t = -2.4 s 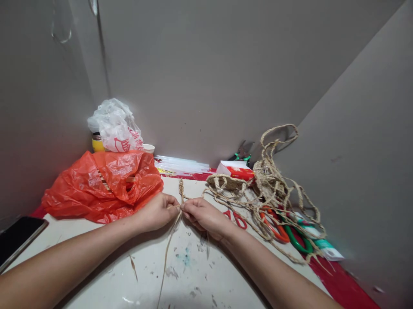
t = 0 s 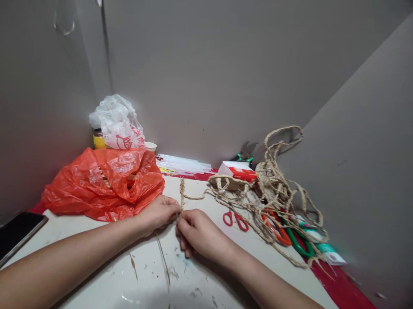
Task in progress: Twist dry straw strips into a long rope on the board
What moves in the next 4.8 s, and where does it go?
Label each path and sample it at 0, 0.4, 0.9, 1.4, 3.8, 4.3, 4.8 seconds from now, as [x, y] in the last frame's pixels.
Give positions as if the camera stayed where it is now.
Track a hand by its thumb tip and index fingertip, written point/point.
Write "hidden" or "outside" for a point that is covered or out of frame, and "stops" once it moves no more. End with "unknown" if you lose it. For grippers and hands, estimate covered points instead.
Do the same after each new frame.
braided straw rope: [182, 203] [181, 202] [182, 205] [181, 204] hidden [181, 217] [178, 208]
left hand: [183, 210]/[176, 217] [187, 208]/[180, 213] [185, 214]/[183, 223] [176, 227]/[175, 229] unknown
right hand: [179, 225]/[180, 236] [188, 201]/[195, 215] [180, 209]/[190, 225] [178, 209]/[189, 221] [119, 217]/[126, 220] [132, 180]/[131, 180] [134, 178]/[133, 180]

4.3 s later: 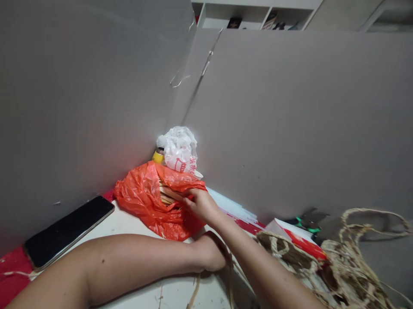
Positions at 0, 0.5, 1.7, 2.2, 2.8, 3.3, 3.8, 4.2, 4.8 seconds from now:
braided straw rope: [230, 260] [228, 249] hidden hidden [228, 242] [228, 249] [229, 252] [229, 246] [232, 243]
wide dry straw strip: [173, 194] [175, 193] [176, 220] [186, 213] [199, 204] [183, 205] [187, 203] [226, 189] [236, 307]
left hand: [239, 256]/[238, 258] [230, 263]/[236, 266] unknown
right hand: [185, 199]/[183, 197] [190, 198]/[187, 199] [188, 205]/[183, 205] [181, 246]/[173, 240] [193, 178]/[196, 176] [186, 188]/[190, 187] [188, 182]/[191, 186] [236, 166]/[240, 168] [233, 284]/[236, 282]

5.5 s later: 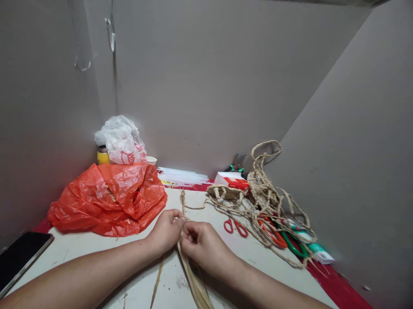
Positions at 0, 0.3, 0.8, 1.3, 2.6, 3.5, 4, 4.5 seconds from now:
wide dry straw strip: [194, 279] [206, 288] [207, 248] [314, 173] [125, 199] stops
narrow dry straw strip: hidden hidden hidden [195, 282] hidden [198, 262] [198, 263] [201, 265]
right hand: [183, 239]/[188, 244] [186, 236]/[186, 244] [212, 213]/[212, 222] [304, 178]/[306, 175] [129, 185]/[133, 181] [197, 217]/[197, 221] [194, 221]/[194, 223] [194, 221]/[192, 227]

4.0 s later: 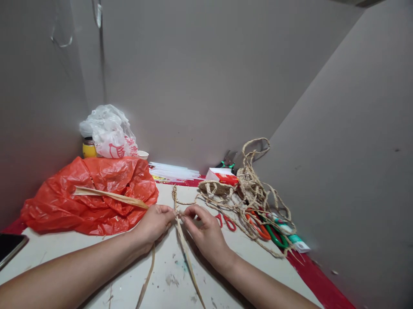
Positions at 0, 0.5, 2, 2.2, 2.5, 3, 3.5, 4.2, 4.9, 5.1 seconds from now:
narrow dry straw strip: [188, 259] [190, 262] [221, 282] hidden hidden hidden hidden hidden hidden hidden
left hand: [180, 212]/[177, 220] [182, 213]/[181, 221] [184, 218]/[184, 226] [184, 214]/[175, 227] [179, 214]/[178, 221] [179, 212]/[174, 217] [180, 211]/[177, 215] [176, 217]/[180, 224] [180, 227]/[185, 229] [180, 228]/[183, 221]
right hand: [185, 217]/[185, 219] [184, 218]/[182, 223] [185, 219]/[183, 233] [181, 220]/[180, 229] [175, 227]/[175, 229] [184, 209]/[184, 217] [175, 214]/[183, 226] [179, 219]/[179, 227] [178, 219]/[189, 231] [178, 220]/[186, 229]

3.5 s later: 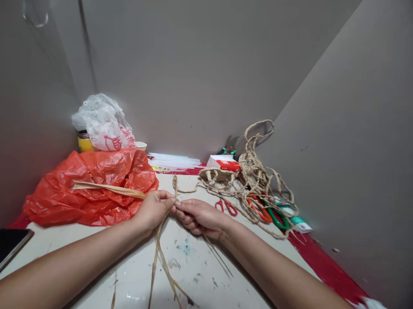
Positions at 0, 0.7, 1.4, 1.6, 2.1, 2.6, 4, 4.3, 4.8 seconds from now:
left hand: [179, 200]/[177, 203] [175, 206]/[180, 212] [180, 215]/[185, 217] [180, 216]/[183, 209] [183, 206]/[180, 216] [181, 205]/[176, 213] [181, 209]/[172, 211] [181, 208]/[172, 212] [179, 210]/[178, 214]
right hand: [174, 203]/[183, 214] [179, 208]/[178, 215] [177, 207]/[189, 219] [178, 209]/[186, 217] [180, 209]/[182, 216] [181, 210]/[182, 220] [183, 211]/[184, 222] [184, 211]/[185, 221] [187, 212]/[188, 221]

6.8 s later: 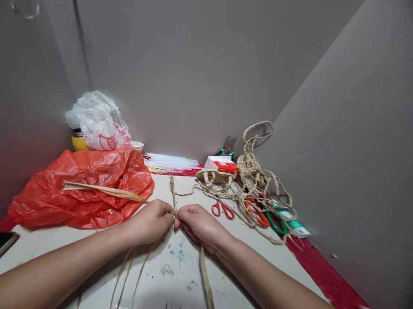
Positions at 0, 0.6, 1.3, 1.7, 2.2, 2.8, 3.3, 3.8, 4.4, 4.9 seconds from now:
left hand: [176, 218]/[176, 228] [171, 207]/[172, 211] [177, 216]/[173, 225] [177, 217]/[172, 225] [182, 216]/[175, 221] [181, 216]/[175, 224] [176, 223]/[171, 233] [186, 240]/[174, 249] [174, 215]/[172, 226] [177, 217]/[172, 227]
right hand: [177, 216]/[178, 225] [175, 213]/[180, 220] [179, 219]/[184, 229] [184, 216]/[187, 229] [179, 249]/[187, 262] [177, 214]/[183, 227] [178, 220]/[182, 229] [177, 217]/[179, 222] [176, 222]/[182, 230] [186, 224]/[190, 237]

